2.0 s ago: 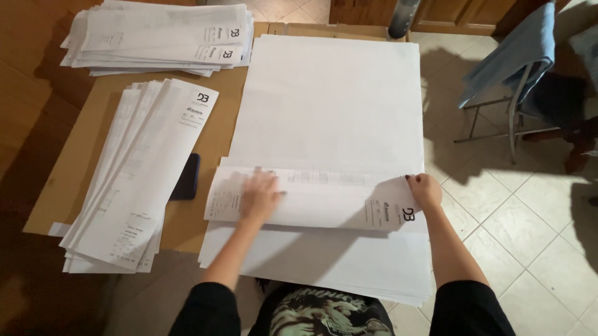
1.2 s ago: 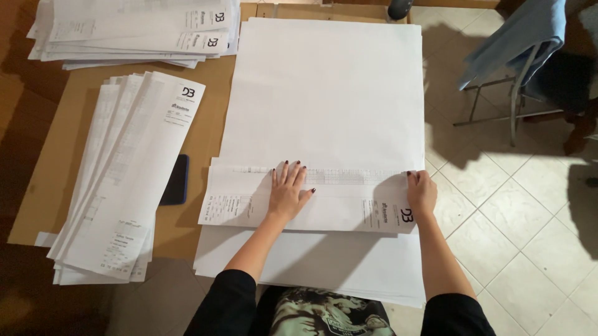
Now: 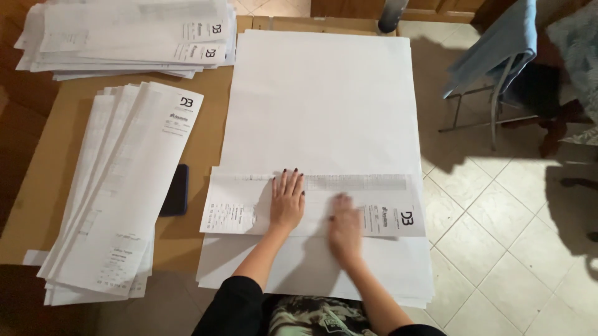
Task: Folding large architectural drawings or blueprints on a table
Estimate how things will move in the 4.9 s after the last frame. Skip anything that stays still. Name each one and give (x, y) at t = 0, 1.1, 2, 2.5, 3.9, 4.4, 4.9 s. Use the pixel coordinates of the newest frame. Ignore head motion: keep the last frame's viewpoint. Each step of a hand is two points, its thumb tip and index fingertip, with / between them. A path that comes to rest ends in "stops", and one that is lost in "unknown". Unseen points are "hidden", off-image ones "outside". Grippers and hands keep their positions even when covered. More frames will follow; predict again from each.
folded white architectural drawing: (313, 204) (310, 206) (176, 180) (135, 207) hidden hidden hidden
fanned stack of folded drawings: (121, 191) (121, 191) (121, 191) (121, 191) (73, 231) (60, 230) (2, 210)
left hand: (302, 193)/(303, 175) (217, 207)/(212, 199) (97, 277)/(108, 269) (66, 295)/(87, 275) (52, 307)/(61, 302) unknown
right hand: (334, 217)/(336, 198) (212, 265)/(210, 240) (209, 182)/(210, 184) (177, 183)/(181, 169) (139, 161)/(178, 154) (95, 161)/(134, 141) (108, 136)/(126, 137)

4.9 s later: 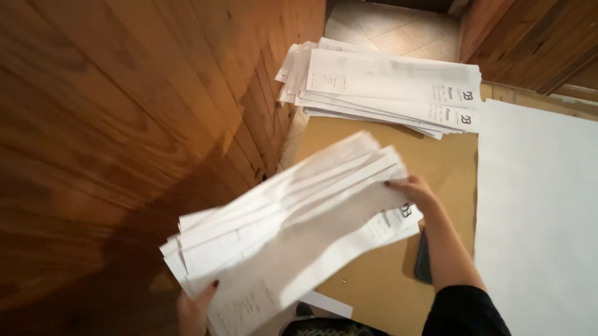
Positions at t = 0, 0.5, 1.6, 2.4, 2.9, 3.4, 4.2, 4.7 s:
fanned stack of folded drawings: (294, 235) (352, 215) (397, 77) (497, 119) stops
black smartphone: (424, 257) (424, 257) (424, 257) (461, 145) (448, 107) stops
large white paper sheets: (542, 219) (542, 219) (542, 219) (542, 219) (542, 219) (542, 219) (542, 219) (517, 213)
left hand: (214, 283)/(208, 276) (262, 251)/(251, 234) (355, 119)/(352, 98) (367, 162)/(368, 147) (367, 159)/(368, 146) (370, 164)/(373, 154) outside outside
right hand: (386, 183)/(390, 184) (452, 206)/(450, 205) (435, 174)/(452, 162) (458, 148)/(487, 138) (418, 172)/(436, 159) outside outside outside

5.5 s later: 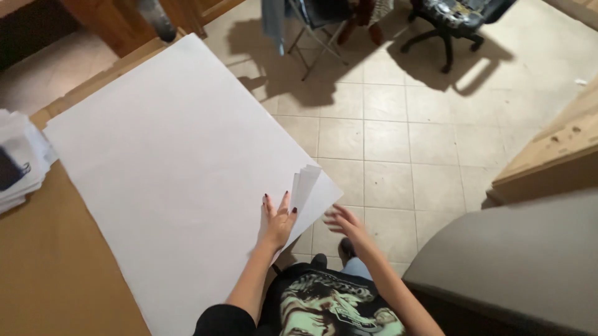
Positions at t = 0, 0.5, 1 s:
left hand: (296, 205)/(287, 191) (286, 212)/(288, 204) (290, 211)/(287, 198)
right hand: (336, 215)/(333, 203) (318, 199)/(322, 179) (298, 201)/(304, 183)

